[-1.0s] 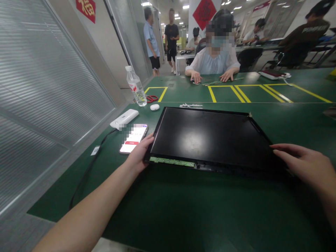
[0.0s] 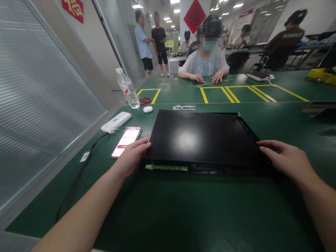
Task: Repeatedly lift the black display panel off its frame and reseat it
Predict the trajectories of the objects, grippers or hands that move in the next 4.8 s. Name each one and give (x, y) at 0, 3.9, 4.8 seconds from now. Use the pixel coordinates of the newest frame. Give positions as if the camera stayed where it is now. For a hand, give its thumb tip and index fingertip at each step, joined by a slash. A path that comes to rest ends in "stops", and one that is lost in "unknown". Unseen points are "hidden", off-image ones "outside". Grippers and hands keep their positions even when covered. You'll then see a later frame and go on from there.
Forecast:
black display panel: (201, 134) (298, 128) (252, 133)
left hand: (154, 144)/(156, 139) (166, 164)/(169, 151) (156, 143)/(159, 135)
right hand: (261, 148)/(259, 146) (319, 153)/(323, 150) unknown

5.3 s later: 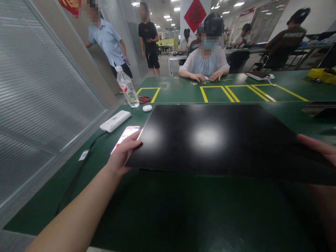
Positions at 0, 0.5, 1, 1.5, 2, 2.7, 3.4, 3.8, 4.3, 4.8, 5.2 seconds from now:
black display panel: (215, 137) (191, 129) (191, 126) (202, 119) (208, 122) (210, 124) (212, 125) (211, 124) (207, 128) (206, 129) (200, 126)
left hand: (143, 140)/(153, 129) (132, 133)/(138, 122) (137, 133)/(140, 120) (146, 138)/(145, 121) (151, 141)/(150, 126) (152, 143)/(151, 128) (153, 143)/(152, 129) (154, 142)/(152, 128) (154, 143)/(153, 129) (154, 143)/(153, 129) (148, 138)/(147, 126)

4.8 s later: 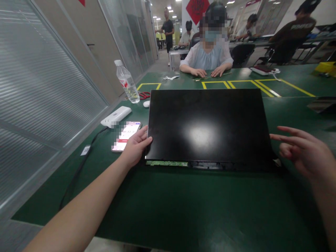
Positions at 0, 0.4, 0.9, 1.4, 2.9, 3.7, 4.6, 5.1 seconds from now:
black display panel: (207, 125) (202, 122) (189, 124) (190, 127) (198, 129) (201, 129) stops
left hand: (155, 138)/(154, 125) (149, 134)/(148, 122) (136, 128)/(138, 118) (138, 129)/(138, 121) (148, 131)/(148, 124) (148, 140)/(153, 125) (150, 141)/(153, 127) (153, 138)/(153, 128)
right hand: (278, 139)/(280, 130) (288, 136)/(278, 123) (284, 135)/(267, 126) (281, 133)/(267, 126) (280, 134)/(272, 130) (274, 136)/(268, 132) (266, 140)/(262, 134) (266, 140)/(261, 134)

